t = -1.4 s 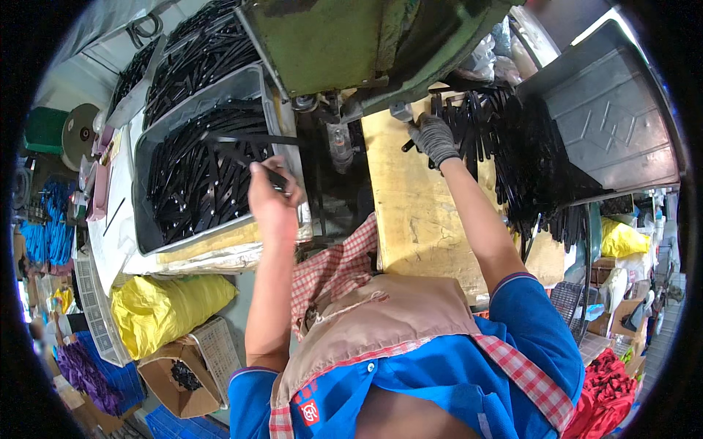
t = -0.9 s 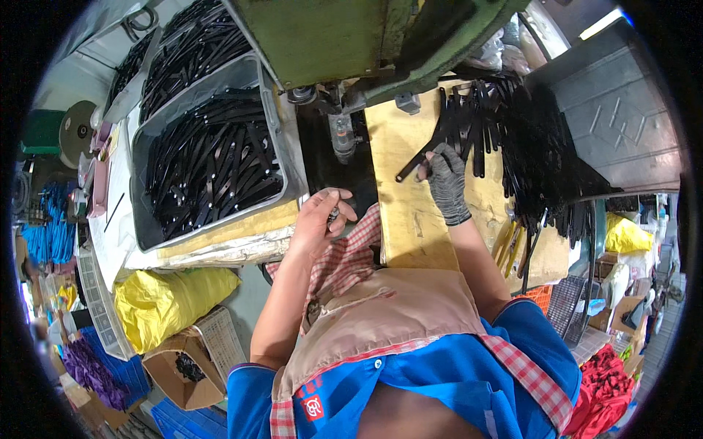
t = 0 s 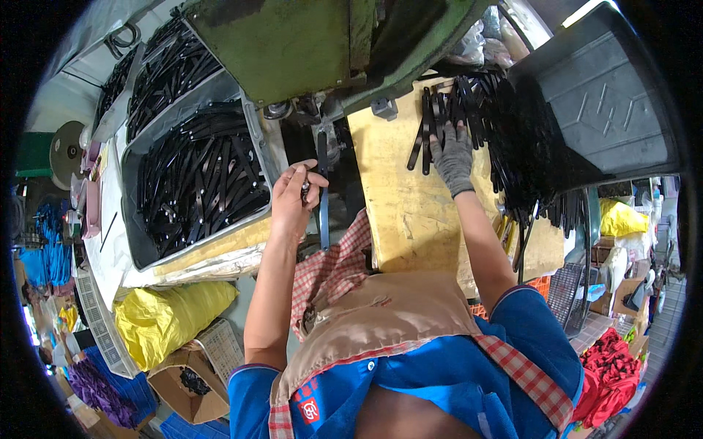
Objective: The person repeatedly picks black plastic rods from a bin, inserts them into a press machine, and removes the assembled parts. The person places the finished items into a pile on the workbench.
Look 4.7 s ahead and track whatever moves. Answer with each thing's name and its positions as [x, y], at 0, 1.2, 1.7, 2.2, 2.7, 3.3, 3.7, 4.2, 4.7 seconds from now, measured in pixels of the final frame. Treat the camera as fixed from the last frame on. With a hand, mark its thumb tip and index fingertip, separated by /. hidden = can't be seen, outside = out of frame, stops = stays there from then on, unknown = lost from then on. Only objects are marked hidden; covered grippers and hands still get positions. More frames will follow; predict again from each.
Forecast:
flat black strip: hidden [362, 177] [358, 175] [347, 175] hidden hidden hidden hidden hidden
flat black strip: hidden hidden hidden hidden hidden hidden [433, 176] [386, 160] [383, 157]
left hand: [300, 167]/[313, 162] [286, 132]/[302, 135] [341, 207]/[351, 229] [334, 206]/[344, 232] [245, 180]/[256, 180] [341, 209]/[355, 210] [354, 214]/[367, 224] [323, 219]/[333, 221] [303, 160]/[312, 162]
right hand: [434, 137]/[450, 122] [363, 179]/[364, 185] [355, 171]/[355, 178] [358, 198]/[360, 212] [423, 164]/[428, 160] [424, 152]/[429, 152] [414, 164]/[412, 167] [379, 151]/[376, 150] [371, 147]/[367, 147]

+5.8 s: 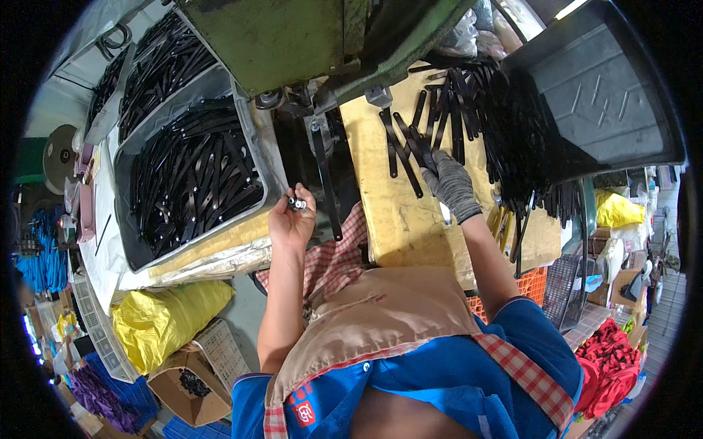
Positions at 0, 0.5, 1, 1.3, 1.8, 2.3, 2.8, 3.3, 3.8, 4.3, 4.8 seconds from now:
handful of small metal washers: [297, 204] [307, 216] [307, 222] [307, 222] [312, 219] hidden hidden hidden hidden hidden hidden
left hand: [284, 194]/[291, 189] [294, 206]/[301, 204] [295, 211]/[301, 209] [296, 210]/[302, 210] [300, 204]/[307, 204] [368, 179]/[356, 212] [374, 210]/[355, 240] [375, 193]/[373, 231] [321, 191]/[333, 226] [290, 198]/[308, 223] [276, 205]/[293, 218]
right hand: [424, 169]/[435, 159] [391, 164]/[416, 150] [417, 154]/[422, 146] [442, 143]/[442, 141] [428, 156]/[429, 158] [454, 207]/[454, 198] [449, 159]/[447, 149] [470, 118]/[470, 107] [418, 151]/[414, 142] [421, 152]/[413, 152] [420, 148]/[414, 156]

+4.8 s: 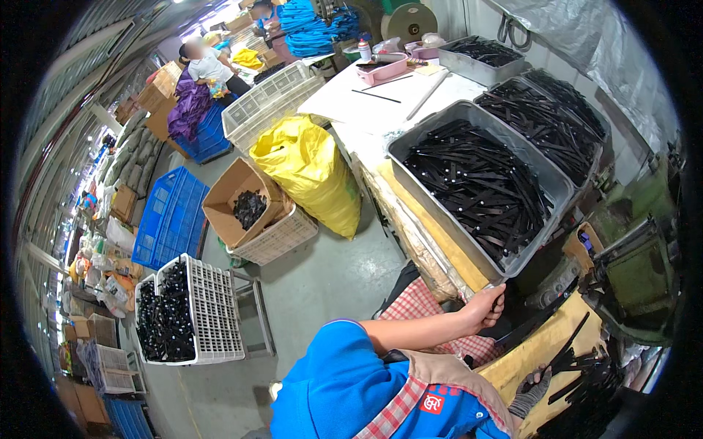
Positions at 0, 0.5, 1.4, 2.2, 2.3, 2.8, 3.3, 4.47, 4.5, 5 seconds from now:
flat black strip: hidden hidden hidden [549, 336] [549, 336] [548, 338] [540, 329] [537, 324] stops
left hand: [502, 284]/[497, 302] [495, 287]/[500, 291] [503, 279]/[493, 298] [519, 325]/[505, 340] [519, 326]/[503, 340] [523, 319]/[505, 335] [517, 298]/[518, 304] [565, 284]/[562, 278] [564, 281]/[562, 277] [526, 314]/[517, 334]
right hand: [553, 367]/[547, 365] [553, 367]/[546, 364] [542, 373]/[538, 367] [541, 339]/[536, 340] [539, 342]/[535, 343] [544, 343]/[535, 342] [543, 333]/[533, 325] [548, 341]/[543, 336] [548, 340]/[543, 334] [540, 336]/[536, 332]

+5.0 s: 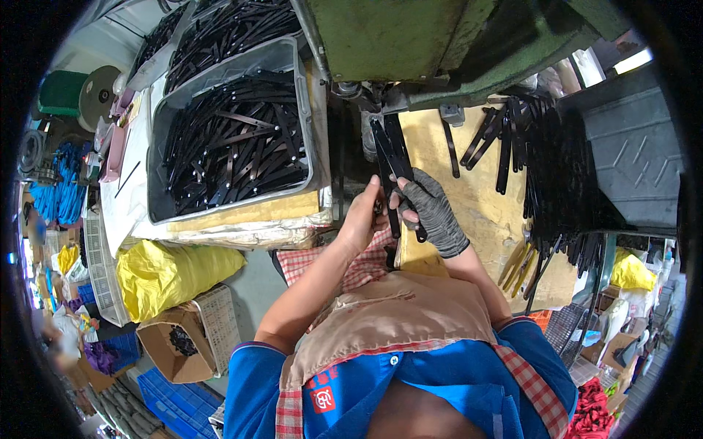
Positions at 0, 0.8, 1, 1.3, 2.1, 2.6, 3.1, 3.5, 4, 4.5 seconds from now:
flat black strip: [387, 183] [262, 144] hidden hidden hidden hidden hidden hidden hidden hidden
flat black strip: [399, 177] [265, 120] hidden hidden hidden hidden hidden hidden hidden hidden
flat black strip: [405, 176] [404, 177] [394, 178] [389, 180] [388, 181] [377, 183] [369, 181] hidden hidden hidden
flat black strip: [409, 175] [409, 176] [400, 174] [414, 177] [428, 195] [404, 176] [398, 176] hidden hidden hidden
handful of small metal washers: hidden [289, 168] hidden hidden hidden hidden hidden [345, 187] hidden hidden
left hand: [373, 177]/[389, 197] [279, 150]/[295, 150] [308, 171]/[318, 165] [354, 142]/[368, 149] [366, 112]/[375, 120] [373, 184]/[387, 209] [371, 195]/[377, 223] [329, 163]/[348, 181] [353, 191]/[364, 203] [365, 191]/[378, 203]
right hand: [404, 182]/[397, 183] [408, 175]/[391, 177] [398, 174]/[383, 177] [411, 184]/[401, 186] [418, 155]/[400, 162] [401, 173]/[391, 187] [419, 186]/[401, 207] [381, 103]/[384, 93] [382, 93]/[387, 86] [423, 108]/[423, 105]

